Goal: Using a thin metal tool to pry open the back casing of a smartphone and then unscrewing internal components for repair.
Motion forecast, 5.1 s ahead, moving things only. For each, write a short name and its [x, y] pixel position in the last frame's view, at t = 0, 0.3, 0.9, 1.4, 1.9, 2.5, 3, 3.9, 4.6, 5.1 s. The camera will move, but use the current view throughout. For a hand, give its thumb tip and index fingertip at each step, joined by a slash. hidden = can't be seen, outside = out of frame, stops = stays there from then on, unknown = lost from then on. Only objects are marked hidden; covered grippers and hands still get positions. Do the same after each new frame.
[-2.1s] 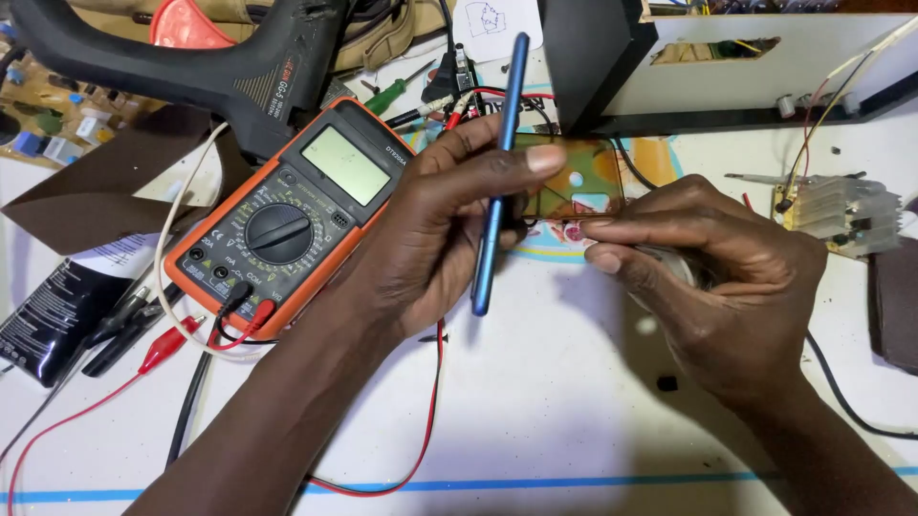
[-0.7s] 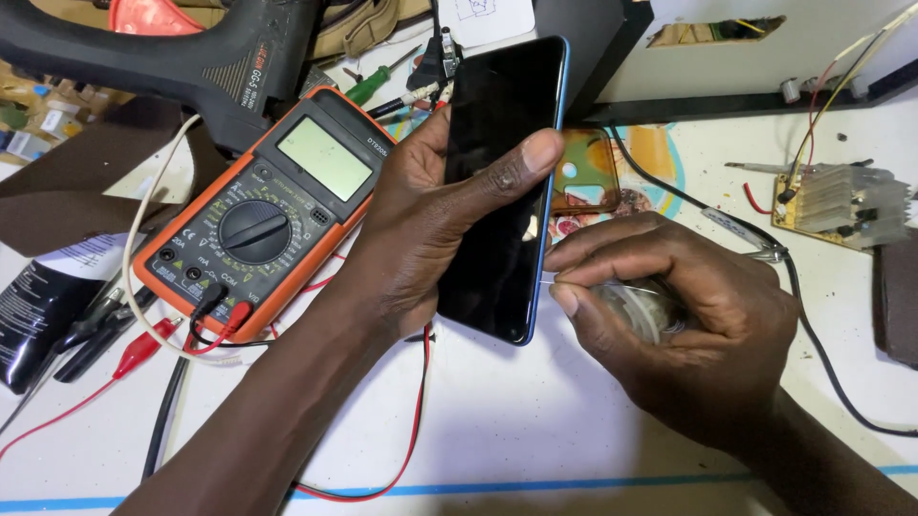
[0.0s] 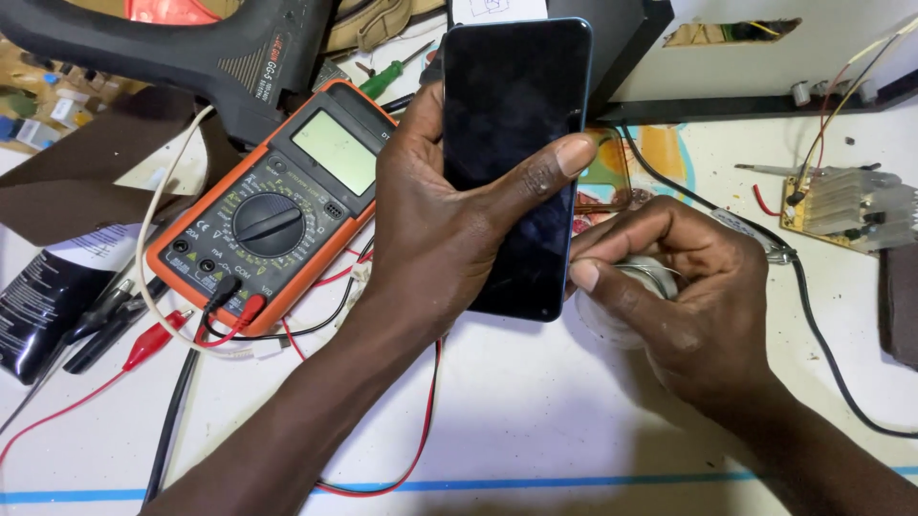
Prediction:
blue smartphone: [514, 169] [518, 172] [521, 176] [423, 123] [447, 139] [441, 125] [492, 133] [546, 147] [548, 157] [550, 172]
solder wire spool: [631, 294] [635, 292] [630, 295] [730, 195] hidden hidden hidden [735, 201] stops
translucent brown phone case: [602, 172] [602, 172] [602, 172] [602, 172] [617, 159] [610, 206] [593, 247] stops
left hand: [585, 148]/[532, 92] [589, 147]/[528, 104] [587, 152]/[527, 116] [475, 78]/[420, 42] [490, 103]/[456, 79] [488, 109]/[455, 89] [532, 145]/[492, 57] [600, 176]/[506, 30] [602, 179]/[511, 48] [602, 183]/[539, 66]
right hand: [576, 268]/[592, 270] [575, 269]/[593, 270] [573, 279]/[590, 273] [654, 197]/[664, 175] [732, 191]/[737, 185] [665, 246]/[676, 247] [671, 180]/[672, 172] [577, 268]/[615, 213] [597, 264]/[623, 212] [607, 273]/[628, 215]

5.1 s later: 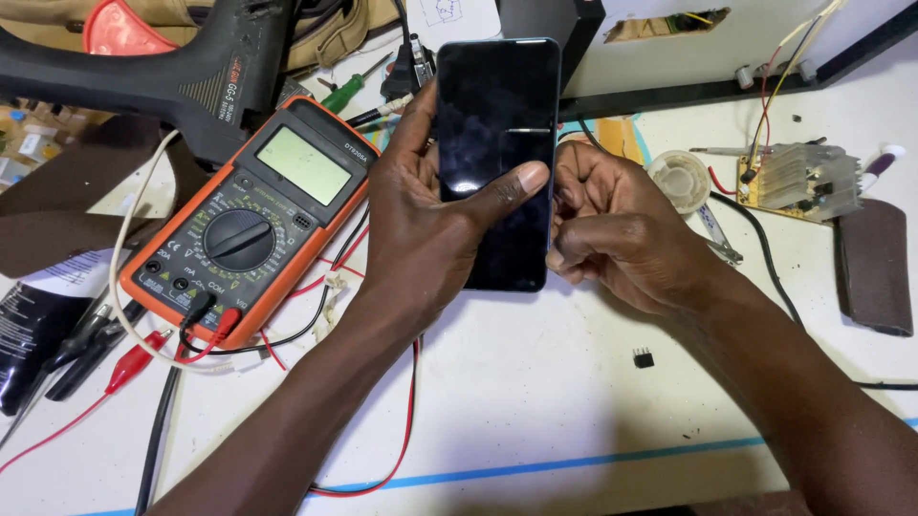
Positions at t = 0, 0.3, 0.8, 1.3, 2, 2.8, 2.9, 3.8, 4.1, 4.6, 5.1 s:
blue smartphone: [498, 163] [460, 147] [477, 152] [494, 161] [461, 144] [404, 126] [399, 124] [417, 155] [419, 153] [414, 112] [401, 91]
thin metal scalpel blade: [695, 332] [695, 332] [695, 332] [695, 332] [695, 332] [695, 332] [695, 332] [687, 331] [690, 331] [514, 296] [494, 300]
small SIM card tray: hidden hidden hidden hidden [523, 213] [477, 186] stops
left hand: [543, 169]/[479, 65] [507, 147]/[421, 53] [523, 154]/[448, 58] [533, 160]/[486, 69] [494, 137]/[429, 47] [442, 111]/[376, 30] [435, 107]/[366, 26] [397, 54]/[446, 65] [395, 56]/[440, 74] [387, 58]/[358, 19] [336, 56]/[312, 16]
right hand: [567, 256]/[579, 199] [534, 240]/[567, 190] [548, 242]/[574, 190] [562, 245]/[573, 197] [536, 213]/[530, 195] [537, 208]/[531, 161] [533, 263]/[528, 221] [692, 340]/[691, 330] [712, 348]/[701, 341] [595, 163]/[561, 158] [505, 295]/[502, 294]

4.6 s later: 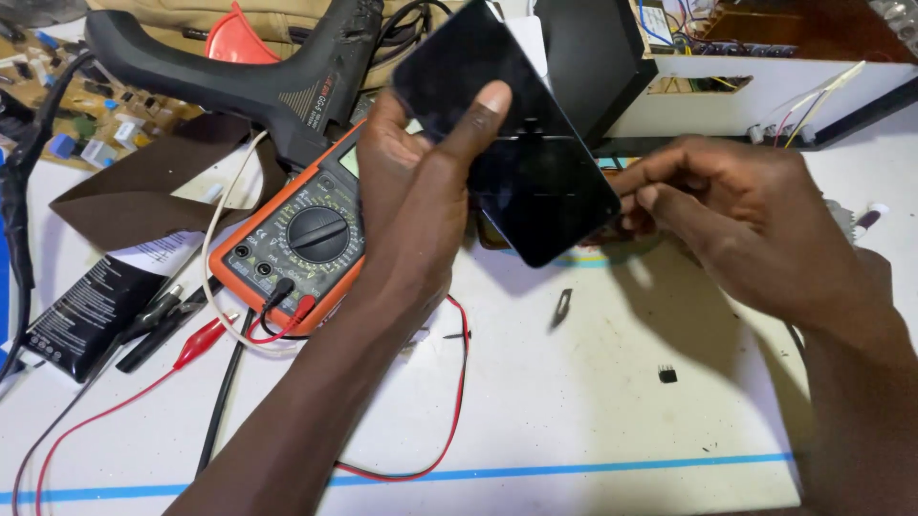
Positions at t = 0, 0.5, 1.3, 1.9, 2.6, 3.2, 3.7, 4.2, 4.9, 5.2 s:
blue smartphone: [505, 136] [490, 118] [508, 117] [476, 116] [453, 112] [457, 114] [469, 122] [465, 120] [470, 114] [507, 122]
thin metal scalpel blade: [561, 307] [534, 311] [664, 172] [591, 218] [571, 212] [569, 214] [571, 219] [571, 218] [562, 208] [596, 211]
left hand: [501, 90]/[464, 55] [445, 84]/[420, 48] [554, 157]/[525, 120] [566, 155]/[465, 96] [556, 158]/[445, 92] [553, 165]/[448, 93] [567, 159]/[468, 95] [545, 153]/[476, 99] [573, 159]/[479, 93] [579, 185]/[507, 119]
right hand: [645, 194]/[613, 187] [547, 307]/[543, 306] [673, 188]/[671, 166] [605, 213]/[647, 218] [572, 215]/[603, 240] [579, 218]/[611, 234] [573, 219]/[627, 228] [582, 218]/[625, 229] [563, 217]/[596, 225] [588, 211]/[634, 219]

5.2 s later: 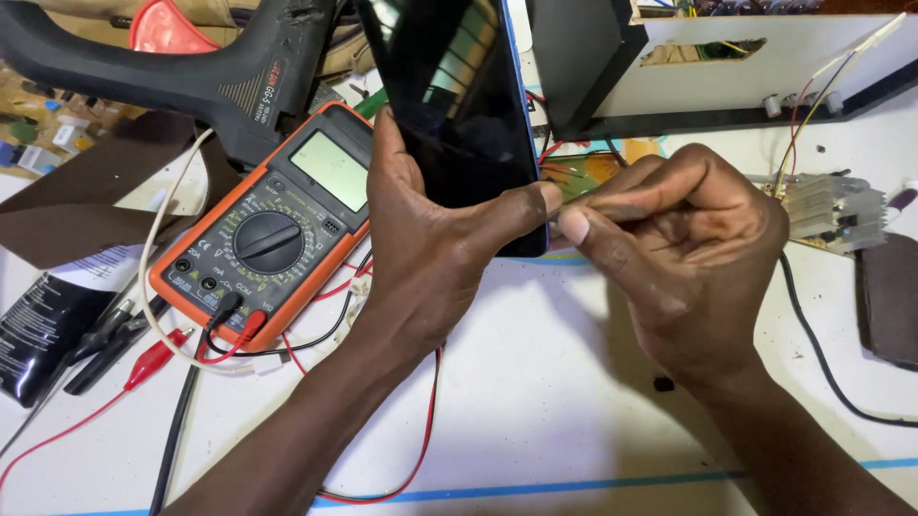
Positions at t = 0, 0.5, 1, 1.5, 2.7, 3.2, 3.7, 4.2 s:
blue smartphone: [462, 115] [439, 106] [518, 147] [613, 233] [590, 224] [561, 216] [585, 237] [578, 230]
thin metal scalpel blade: [577, 212] [536, 230] [638, 160] [640, 172] [647, 192] [641, 195] [639, 189] [744, 147]
left hand: [547, 188]/[466, 110] [526, 143]/[466, 96] [506, 170]/[441, 72] [679, 296]/[597, 151] [575, 232]/[610, 168] [565, 233]/[616, 166] [567, 250]/[609, 173] [588, 280]/[630, 153]
right hand: [567, 212]/[619, 222] [543, 240]/[576, 233] [655, 162]/[687, 157] [642, 179]/[678, 174] [669, 187]/[684, 229] [623, 239]/[637, 247] [644, 183]/[662, 232] [725, 149]/[724, 152]

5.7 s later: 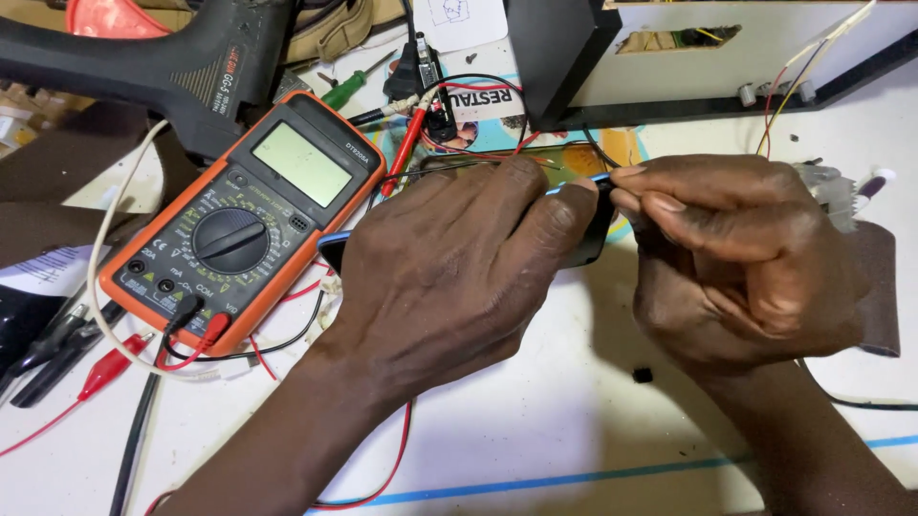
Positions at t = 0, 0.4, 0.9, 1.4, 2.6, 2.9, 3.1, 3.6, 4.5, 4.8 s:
blue smartphone: [552, 222] [541, 206] [530, 197] [535, 210] [517, 211] [521, 216] [530, 222] [487, 248] [435, 217] [430, 205]
thin metal scalpel blade: [608, 176] [726, 137] [663, 182] [609, 177] [591, 179] [593, 186] [593, 180] [638, 168] [517, 213] [520, 209]
left hand: [539, 207]/[573, 193] [562, 248]/[560, 124] [569, 234]/[543, 89] [554, 243]/[579, 105] [547, 214]/[524, 137] [554, 216]/[532, 148] [546, 224]/[538, 149] [579, 186]/[515, 142] [485, 135]/[394, 119] [489, 164]/[401, 125]
right hand: [647, 191]/[625, 213] [707, 131]/[768, 134] [642, 179]/[705, 181] [619, 171]/[685, 179] [605, 165]/[633, 212] [605, 170]/[673, 201] [600, 177]/[654, 223] [626, 165]/[676, 176] [522, 209]/[568, 227] [507, 209]/[534, 242]

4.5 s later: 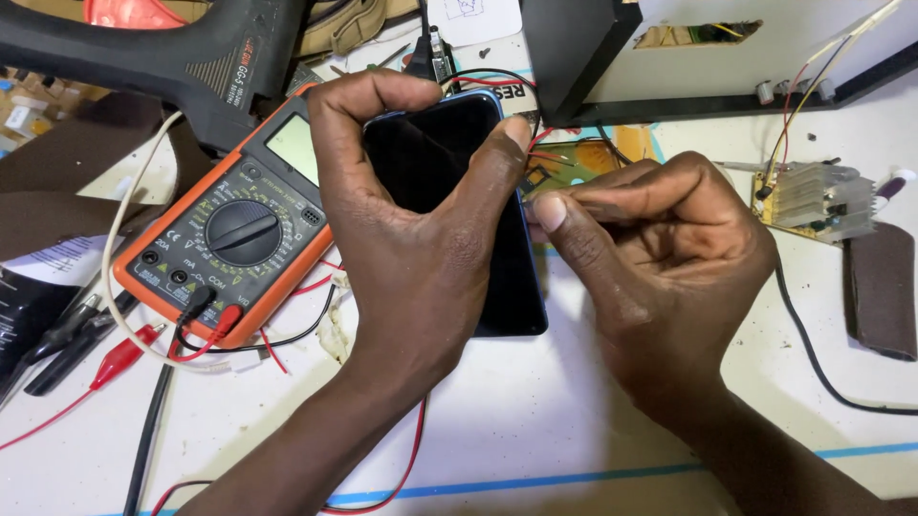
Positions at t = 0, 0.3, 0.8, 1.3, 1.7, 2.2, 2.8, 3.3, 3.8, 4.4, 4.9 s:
blue smartphone: [459, 208] [455, 196] [478, 216] [390, 160] [377, 164] [380, 147] [379, 151] [383, 155] [384, 159] [393, 161] [374, 154]
thin metal scalpel blade: [539, 206] [543, 202] [548, 194] [537, 251] [523, 244] [499, 233] [534, 221] [530, 221] [517, 231] [500, 243] [526, 227]
left hand: [512, 125]/[421, 108] [515, 155]/[428, 114] [519, 153]/[441, 101] [331, 45]/[280, 37] [321, 42]/[270, 43] [375, 72]/[301, 56] [357, 64]/[291, 57] [359, 70]/[294, 63] [358, 69]/[296, 70] [381, 81]/[326, 74] [284, 40]/[248, 52]
right hand: [544, 202]/[592, 220] [529, 201]/[557, 235] [556, 197]/[611, 203] [539, 251]/[596, 249] [531, 244]/[573, 248] [498, 228]/[531, 256] [513, 230]/[560, 233] [511, 226]/[558, 232] [489, 225]/[520, 260] [505, 252]/[548, 243] [525, 230]/[576, 236]

